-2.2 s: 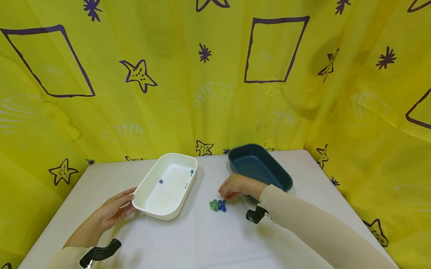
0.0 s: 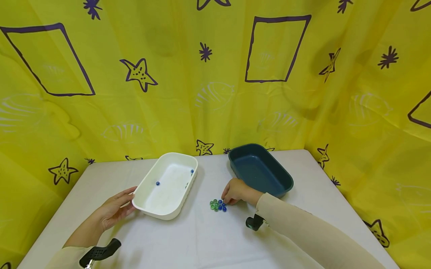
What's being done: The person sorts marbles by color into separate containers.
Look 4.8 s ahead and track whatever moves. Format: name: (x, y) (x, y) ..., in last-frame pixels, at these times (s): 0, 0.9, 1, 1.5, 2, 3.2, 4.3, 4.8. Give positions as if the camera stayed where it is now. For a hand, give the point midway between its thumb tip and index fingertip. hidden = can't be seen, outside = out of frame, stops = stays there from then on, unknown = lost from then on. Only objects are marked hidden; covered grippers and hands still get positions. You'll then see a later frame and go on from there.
blue glass marble: (224, 202) (224, 201) (224, 201) (221, 199) (218, 194) (201, 187) (184, 189) (178, 191)
right hand: (227, 202) (226, 201) (226, 201) (224, 198) (221, 195) (204, 187) (186, 189) (180, 191)

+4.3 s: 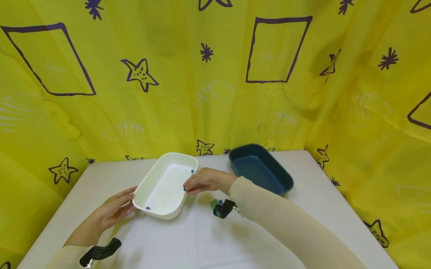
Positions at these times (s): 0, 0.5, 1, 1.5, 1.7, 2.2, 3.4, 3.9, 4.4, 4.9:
blue glass marble: (185, 189) (179, 190) (173, 191) (172, 191) (171, 192) (165, 195) (156, 206) stops
right hand: (187, 189) (181, 191) (176, 192) (174, 192) (173, 192) (167, 196) (200, 187) (218, 191) (224, 196) (226, 200)

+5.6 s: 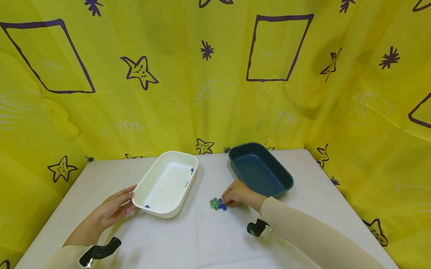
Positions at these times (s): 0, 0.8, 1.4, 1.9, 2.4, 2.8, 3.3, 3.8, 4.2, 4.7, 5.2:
blue glass marble: (224, 203) (223, 204) (223, 204) (224, 203) (223, 199) (220, 194) (216, 191) (210, 188) (203, 187) (195, 187) (186, 186)
right hand: (226, 202) (226, 203) (226, 203) (226, 202) (225, 198) (222, 194) (218, 190) (212, 188) (205, 187) (196, 186) (188, 186)

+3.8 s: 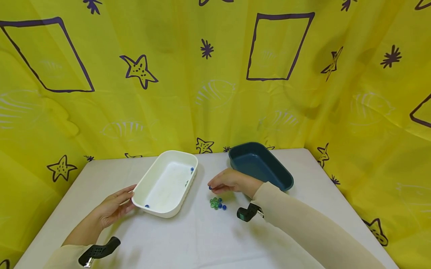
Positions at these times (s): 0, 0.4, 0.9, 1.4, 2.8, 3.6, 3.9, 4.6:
blue glass marble: (210, 188) (203, 187) (194, 187) (186, 186) (173, 188) (173, 199) (173, 203) (173, 203)
right hand: (212, 187) (205, 186) (196, 186) (188, 186) (176, 189) (177, 190) (183, 191) (210, 187)

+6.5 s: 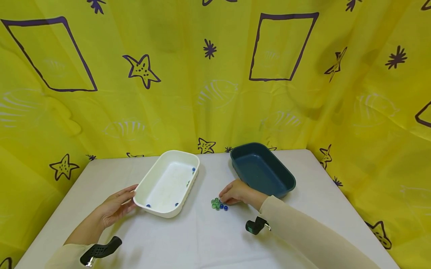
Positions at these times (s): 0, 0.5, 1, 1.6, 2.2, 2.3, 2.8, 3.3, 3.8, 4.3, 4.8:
light blue glass marble: (221, 201) (221, 201) (221, 201) (221, 200) (222, 200) (222, 199) (220, 197) (217, 193) (212, 189) (206, 187) (199, 187)
right hand: (223, 200) (223, 201) (224, 201) (223, 201) (224, 199) (224, 199) (223, 196) (219, 193) (214, 189) (208, 188) (201, 185)

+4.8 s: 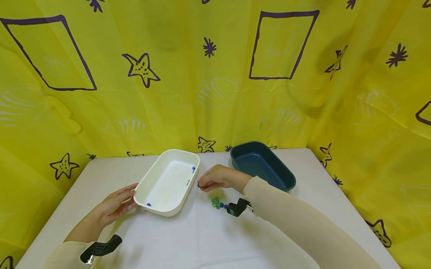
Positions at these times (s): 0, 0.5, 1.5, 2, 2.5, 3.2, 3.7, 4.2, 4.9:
light blue glass marble: (199, 186) (189, 185) (150, 204) stops
right hand: (201, 184) (192, 184) (183, 187) (184, 186) (195, 185) (221, 190) (229, 200) (230, 204) (230, 206)

